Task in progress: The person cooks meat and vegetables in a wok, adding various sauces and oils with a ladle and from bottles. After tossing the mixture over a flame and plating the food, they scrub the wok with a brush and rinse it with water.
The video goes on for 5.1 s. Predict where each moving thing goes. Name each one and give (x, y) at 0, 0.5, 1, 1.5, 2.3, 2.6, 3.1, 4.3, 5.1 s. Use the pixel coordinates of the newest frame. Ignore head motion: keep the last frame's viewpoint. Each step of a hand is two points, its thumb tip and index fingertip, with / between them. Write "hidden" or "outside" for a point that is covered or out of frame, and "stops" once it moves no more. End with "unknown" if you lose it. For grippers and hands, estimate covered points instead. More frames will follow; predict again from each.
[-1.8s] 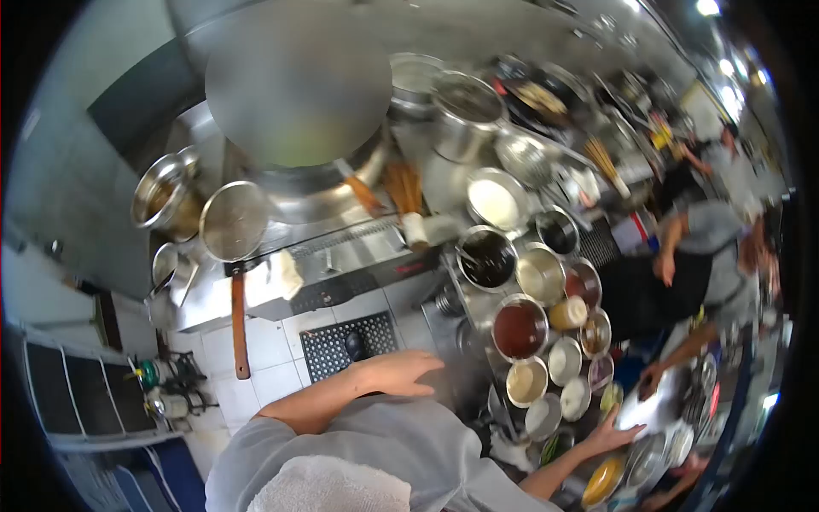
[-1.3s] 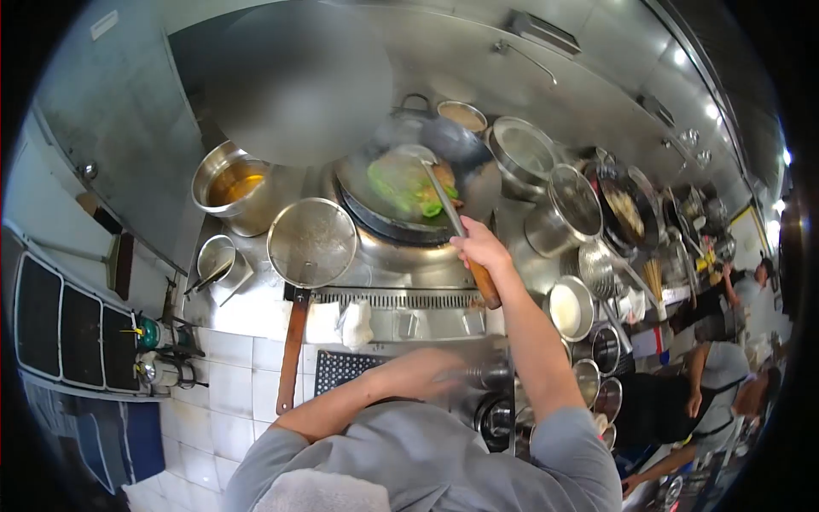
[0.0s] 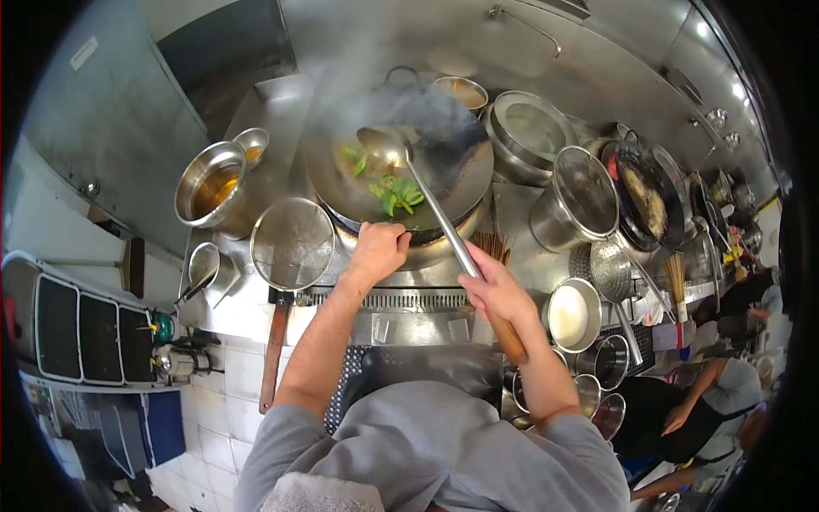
long steel ladle with wooden handle: (444, 224) (455, 253) (426, 255) (442, 253) (475, 260) (483, 210) (421, 247) (433, 253) (440, 234)
left hand: (408, 237)/(399, 241) (413, 256)/(401, 263) (410, 254)/(398, 260) (407, 249)/(394, 256) (412, 243)/(401, 248) (411, 252)/(399, 258) (399, 256)/(387, 262) (407, 241)/(396, 246) (403, 242)/(392, 246)
right hand: (460, 282)/(458, 243) (463, 299)/(466, 255) (434, 303)/(437, 261) (452, 300)/(454, 260) (496, 307)/(499, 267) (479, 225)/(489, 205) (447, 243)/(419, 241) (444, 301)/(445, 256) (439, 285)/(453, 248)

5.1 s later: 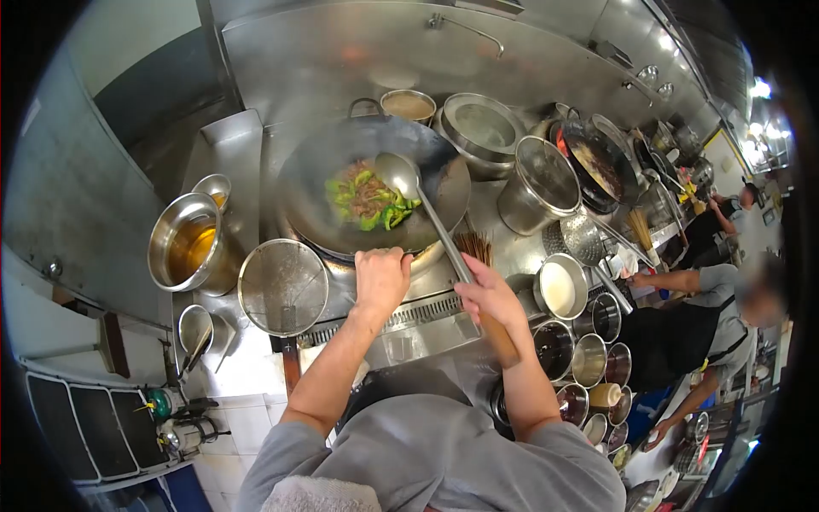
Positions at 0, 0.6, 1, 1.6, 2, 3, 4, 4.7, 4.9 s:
long steel ladle with wooden handle: (447, 243) (433, 248) (460, 222) (489, 103) (526, 243) (587, 360) (591, 362) (611, 336) (599, 311)
left hand: (410, 259)/(400, 265) (399, 257)/(395, 250) (408, 261)/(401, 260) (385, 327)/(379, 314) (434, 375)/(441, 364) (543, 297)/(538, 296) (539, 294)/(534, 292) (374, 340)/(351, 320) (369, 369)/(336, 347)
right hand: (458, 290)/(456, 254) (464, 302)/(454, 262) (475, 282)/(483, 248) (483, 112)/(485, 117) (520, 296)/(538, 265) (583, 394)/(589, 370) (593, 396)/(592, 374) (621, 383)/(616, 363) (618, 360)/(610, 340)

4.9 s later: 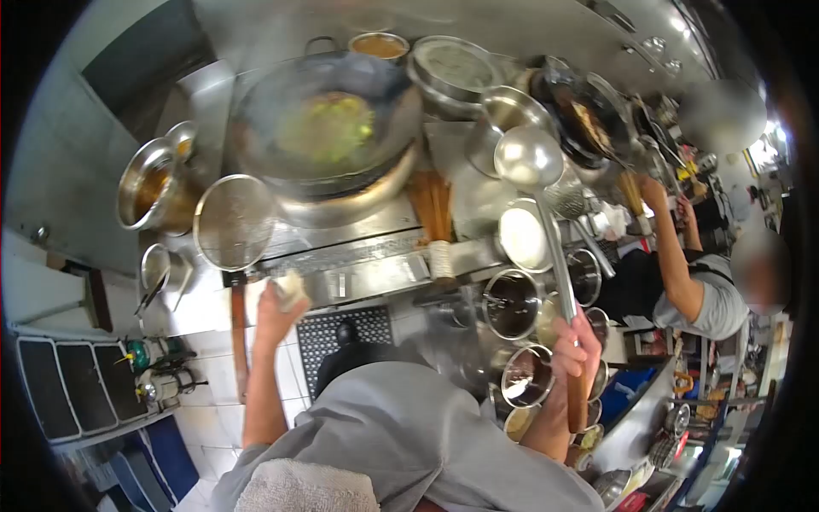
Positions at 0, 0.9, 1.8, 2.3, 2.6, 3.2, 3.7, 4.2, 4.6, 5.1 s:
long steel ladle with wooden handle: (558, 256) (351, 121) (381, 157) (380, 177) (382, 181) (371, 173) (361, 176) (372, 209) (435, 122) (471, 43)
white cloth: (288, 289) (290, 185) (329, 230) (318, 215) (312, 195) (321, 228) (308, 232) (288, 192) (300, 289) (262, 290)
left hand: (305, 305)/(274, 280) (291, 169)/(306, 173) (332, 224)/(337, 219) (315, 202)/(328, 201) (310, 181)/(318, 183) (321, 219)/(330, 218) (309, 216)/(320, 219) (287, 178)/(307, 178) (298, 271)/(327, 274) (251, 283)/(276, 271)
right hand: (580, 321)/(571, 294) (365, 186)/(376, 140) (395, 209)/(395, 160) (403, 236)/(398, 188) (389, 218)/(383, 169) (383, 226)/(384, 176) (377, 233)/(377, 183) (362, 281)/(383, 247) (447, 139)/(442, 145) (471, 34)/(473, 37)

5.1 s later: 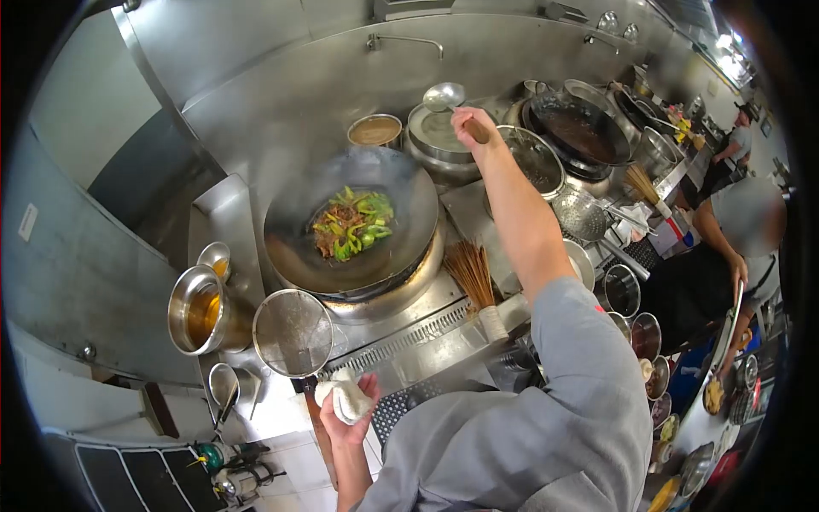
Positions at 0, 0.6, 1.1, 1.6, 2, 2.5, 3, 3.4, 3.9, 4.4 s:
large black wok: (351, 220) (351, 220) (351, 220) (351, 220) (351, 222) (349, 225) (359, 244) (362, 246) (360, 245) (358, 240)
long steel ladle with wooden handle: (461, 115) (474, 116) (468, 121) (439, 206) (394, 241) (446, 283) (453, 283) (446, 272) (435, 291) (448, 291)
white cloth: (344, 397) (359, 380) (352, 388) (359, 380) (358, 294) (378, 285) (392, 327) (391, 333) (379, 342) (369, 324)
left hand: (331, 391)/(350, 376) (341, 374)/(367, 359) (337, 377)/(357, 362) (353, 372)/(372, 368) (344, 281)/(362, 280) (374, 277)/(376, 272) (385, 317)/(389, 310) (383, 322)/(390, 316) (369, 322)/(377, 319) (357, 311)/(365, 307)
right hand: (458, 106)/(461, 109) (469, 107)/(473, 110) (468, 115)/(471, 117) (448, 220)/(451, 218) (389, 259)/(387, 240) (478, 319)/(459, 280) (476, 305)/(453, 268) (470, 306)/(457, 262) (457, 323)/(443, 279) (462, 316)/(446, 275)

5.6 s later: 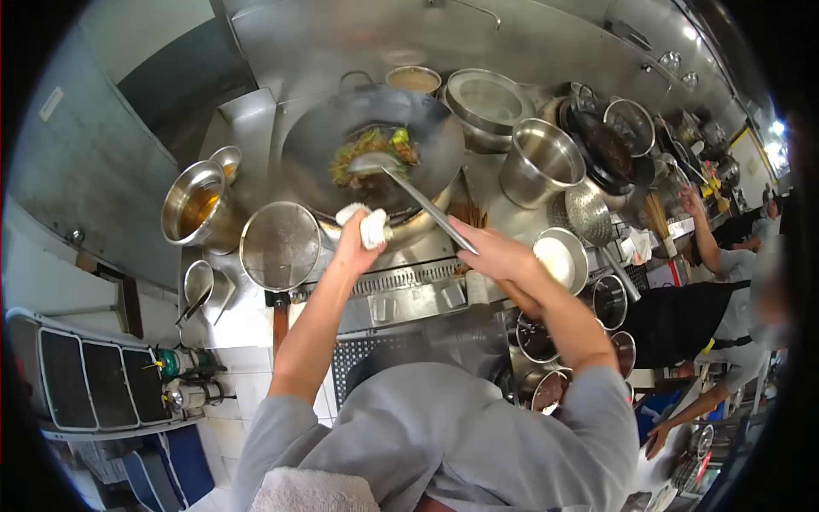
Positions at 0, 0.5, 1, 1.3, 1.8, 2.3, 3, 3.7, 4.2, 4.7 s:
large black wok: (372, 156) (343, 153) (319, 161) (315, 163) (324, 149) (376, 148) (389, 154) (362, 174) (360, 170) (349, 169)
long steel ladle with wooden handle: (442, 220) (424, 234) (199, 225) (199, 228) (307, 177) (403, 180) (460, 262) (436, 248) (432, 240) (440, 253)
white cloth: (367, 225) (351, 219) (363, 216) (360, 217) (337, 218) (348, 216) (361, 224) (349, 245) (353, 253) (338, 257)
left hand: (362, 211)/(373, 213) (349, 203)/(358, 205) (363, 203)/(373, 204) (356, 201)/(367, 202) (344, 197)/(359, 201) (342, 200)/(357, 202) (357, 205)/(365, 207) (346, 227)/(354, 229) (351, 240)/(356, 238) (337, 240)/(346, 242)
right hand: (464, 255)/(452, 214) (420, 295)/(431, 269) (203, 248)/(206, 230) (208, 254)/(211, 238) (338, 196)/(324, 189) (407, 205)/(407, 176) (469, 292)/(458, 254) (461, 306)/(459, 256) (452, 290)/(448, 241) (440, 325)/(458, 276)

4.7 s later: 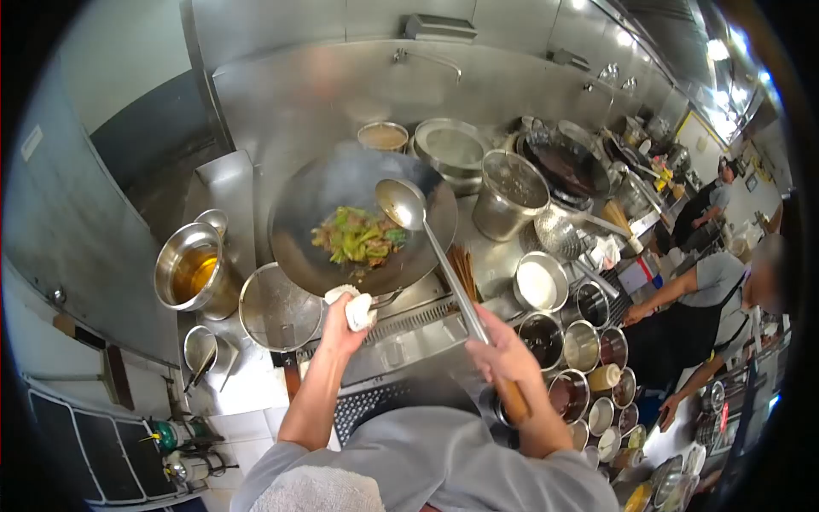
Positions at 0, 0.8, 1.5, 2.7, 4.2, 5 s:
large black wok: (363, 224) (380, 236) (399, 234) outside outside outside
long steel ladle with wooden handle: (456, 287) (418, 311) (470, 314) outside hidden outside
white cloth: (353, 307) (363, 328) (381, 325) outside outside outside
left hand: (350, 292)/(359, 293) (363, 320)/(365, 319) (382, 313)/(388, 311) outside outside outside
right hand: (469, 346)/(472, 304) (428, 321)/(421, 329) (480, 344)/(464, 320) outside unknown

